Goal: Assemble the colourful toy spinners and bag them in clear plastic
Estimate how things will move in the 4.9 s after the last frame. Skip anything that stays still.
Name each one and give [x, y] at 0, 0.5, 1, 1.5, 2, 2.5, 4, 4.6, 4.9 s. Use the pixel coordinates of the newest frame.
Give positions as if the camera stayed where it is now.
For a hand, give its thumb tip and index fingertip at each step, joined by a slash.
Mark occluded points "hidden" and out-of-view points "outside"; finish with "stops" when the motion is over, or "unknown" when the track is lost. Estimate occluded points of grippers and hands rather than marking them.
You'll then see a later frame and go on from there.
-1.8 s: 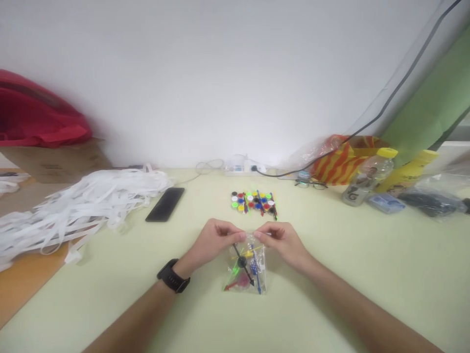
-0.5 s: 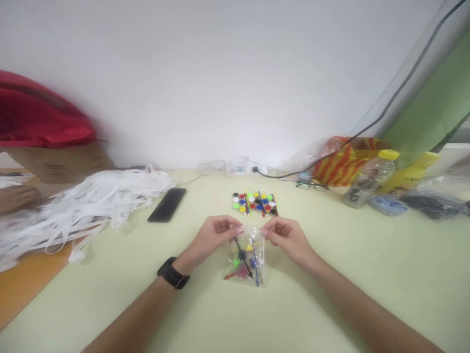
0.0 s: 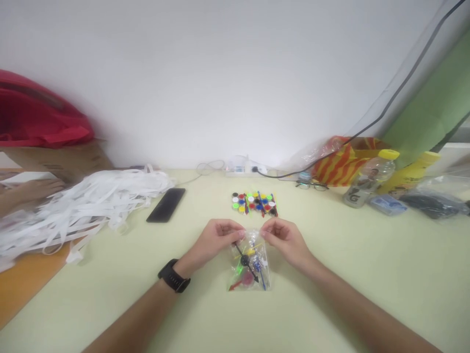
clear plastic bag of spinners: [249, 263] [247, 261] [248, 261] [247, 260] [248, 253] [245, 251] [247, 271] [252, 279] [254, 276]
left hand: [246, 235]/[246, 235] [245, 233]/[243, 234] [247, 237]/[246, 234] [242, 234]/[240, 236] [242, 230]/[245, 228] [241, 229]/[240, 229] [250, 243]/[247, 249] [253, 249]/[251, 254] [251, 247]/[248, 249]
right hand: [260, 232]/[264, 235] [259, 233]/[260, 233] [262, 234]/[257, 234] [258, 235]/[257, 238] [265, 230]/[257, 227] [269, 231]/[260, 232] [257, 248]/[265, 256] stops

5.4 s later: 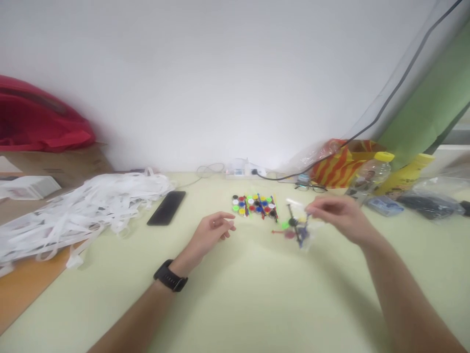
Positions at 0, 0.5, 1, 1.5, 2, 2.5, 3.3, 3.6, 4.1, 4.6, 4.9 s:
clear plastic bag of spinners: [295, 226] [318, 209] [318, 207] [333, 204] stops
left hand: [235, 222]/[236, 220] [236, 225]/[238, 224] [237, 229]/[238, 230] [235, 228]/[243, 216] [243, 226]/[249, 211] [244, 229]/[253, 214] [244, 229]/[252, 217] [244, 229]/[252, 218] stops
right hand: [308, 211]/[309, 217] [319, 210]/[318, 214] [315, 209]/[315, 204] [286, 215]/[286, 205] [286, 212]/[285, 201] [272, 221]/[266, 205] [274, 220]/[266, 210] [275, 217]/[271, 216] [279, 214]/[276, 213] [274, 215]/[269, 201] [268, 209]/[263, 198]

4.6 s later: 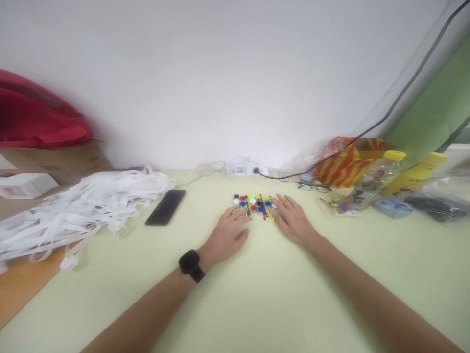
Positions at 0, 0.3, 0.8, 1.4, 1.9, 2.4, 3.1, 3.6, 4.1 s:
right hand: [277, 215]/[271, 201] [270, 209]/[265, 197] [272, 204]/[268, 196] [274, 207]/[266, 202] [270, 210]/[264, 208] [276, 206]/[272, 207] [267, 215]/[266, 213] [262, 218]/[259, 204] [280, 208]/[275, 197]

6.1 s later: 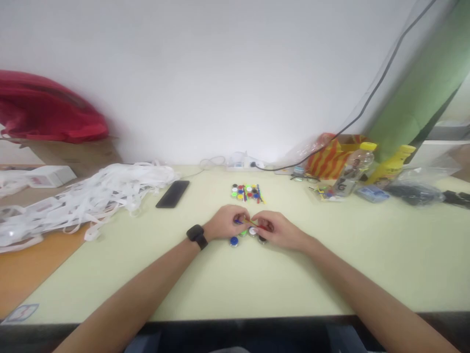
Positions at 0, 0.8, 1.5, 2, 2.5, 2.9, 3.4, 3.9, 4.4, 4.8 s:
green round spinner base: [245, 232] [245, 232] [245, 232] [245, 232] [245, 232] [238, 227] [232, 220] [231, 228] [231, 219] [232, 215]
blue spinner arrow: [239, 220] [238, 227] [247, 225] [235, 217] [236, 213] [231, 217] [237, 212] stops
red spinner arrow: [258, 225] [258, 226] [258, 226] [254, 226] [258, 214] [266, 214] [260, 215] [256, 216] stops
black spinner arrow: hidden [260, 236] [262, 237] [262, 237] [262, 237] [262, 237] [247, 232] [262, 232] [257, 231] hidden
green spinner arrow: [252, 224] [252, 229] [256, 232] [258, 234] [258, 234] [258, 234] [256, 229] [253, 224] [255, 222] hidden
left hand: [249, 225]/[249, 224] [245, 229]/[245, 230] [247, 225]/[245, 228] [233, 218]/[241, 213] [242, 223]/[242, 222] [245, 228]/[246, 219] [235, 224]/[244, 222] [237, 209]/[238, 218] [233, 222]/[243, 219] [244, 225]/[245, 226]
right hand: [255, 231]/[253, 227] [251, 225]/[250, 225] [260, 217]/[257, 219] [263, 223]/[260, 225] [264, 218]/[264, 220] [270, 216]/[270, 220] [253, 241]/[249, 229] [263, 238]/[260, 239] [265, 231]/[263, 230] [255, 242]/[251, 241]

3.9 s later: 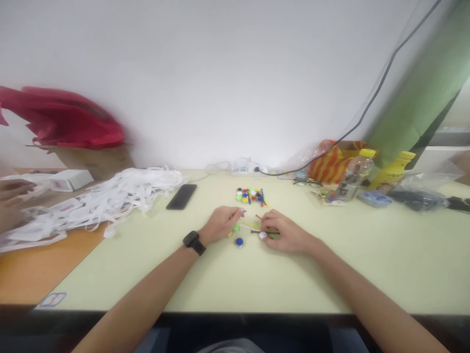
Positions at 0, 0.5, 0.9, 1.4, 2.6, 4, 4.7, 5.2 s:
black round spinner base: [269, 242] [269, 242] [269, 242] [269, 242] [269, 242] [269, 242] [280, 221] hidden
blue round spinner base: [239, 241] [239, 241] [239, 241] [239, 241] [239, 241] [239, 241] [235, 231] hidden
green round spinner base: [236, 227] [237, 219] [238, 216] [239, 212] hidden hidden hidden hidden
red round spinner base: [267, 226] [269, 224] hidden hidden [269, 210] stops
black spinner arrow: [266, 232] [260, 231] hidden hidden [286, 217] stops
green spinner arrow: [257, 225] [259, 223] hidden hidden hidden hidden hidden [276, 215]
yellow spinner arrow: [254, 228] [255, 225] [254, 223] [255, 226] hidden hidden [263, 212] [263, 212]
left hand: [243, 210]/[243, 219] [238, 223]/[248, 220] [249, 226]/[250, 227] [242, 216]/[242, 219] [249, 219]/[249, 223] [254, 239]/[256, 231] [236, 234]/[238, 234] [247, 221]/[249, 225]
right hand: [266, 238]/[264, 239] [269, 231]/[266, 230] [259, 242]/[255, 240] [269, 236]/[267, 234] [258, 224]/[260, 226] [264, 229]/[265, 228] [280, 227]/[281, 226] [259, 234]/[255, 234]

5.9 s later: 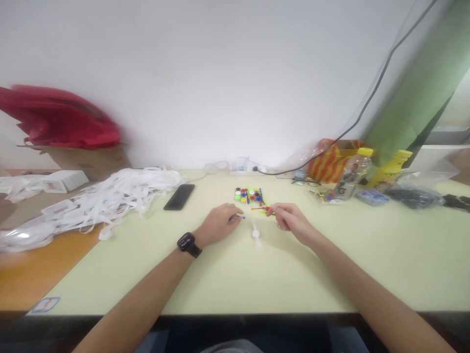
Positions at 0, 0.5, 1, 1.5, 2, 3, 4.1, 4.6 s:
white round spinner base: [256, 233] [256, 233] [256, 233] [256, 233] [256, 233] [257, 235] [292, 209] [305, 208]
black round spinner base: hidden [279, 219] [280, 219] [278, 219] [275, 215] [295, 212] stops
green round spinner base: hidden hidden hidden [237, 216] [241, 217] [240, 216] [258, 232] [258, 232]
black spinner arrow: [285, 218] [285, 218] [285, 218] [285, 218] [285, 218] [285, 218] [285, 218] [274, 219]
white spinner arrow: [256, 232] [256, 232] [256, 232] [256, 232] [256, 232] [254, 233] [288, 208] [305, 206]
right hand: [271, 207]/[268, 218] [268, 217]/[272, 224] [272, 218]/[279, 225] [278, 223]/[275, 223] [275, 220]/[270, 216] [259, 236]/[257, 239] [285, 212]/[284, 211] [275, 219]/[269, 213]

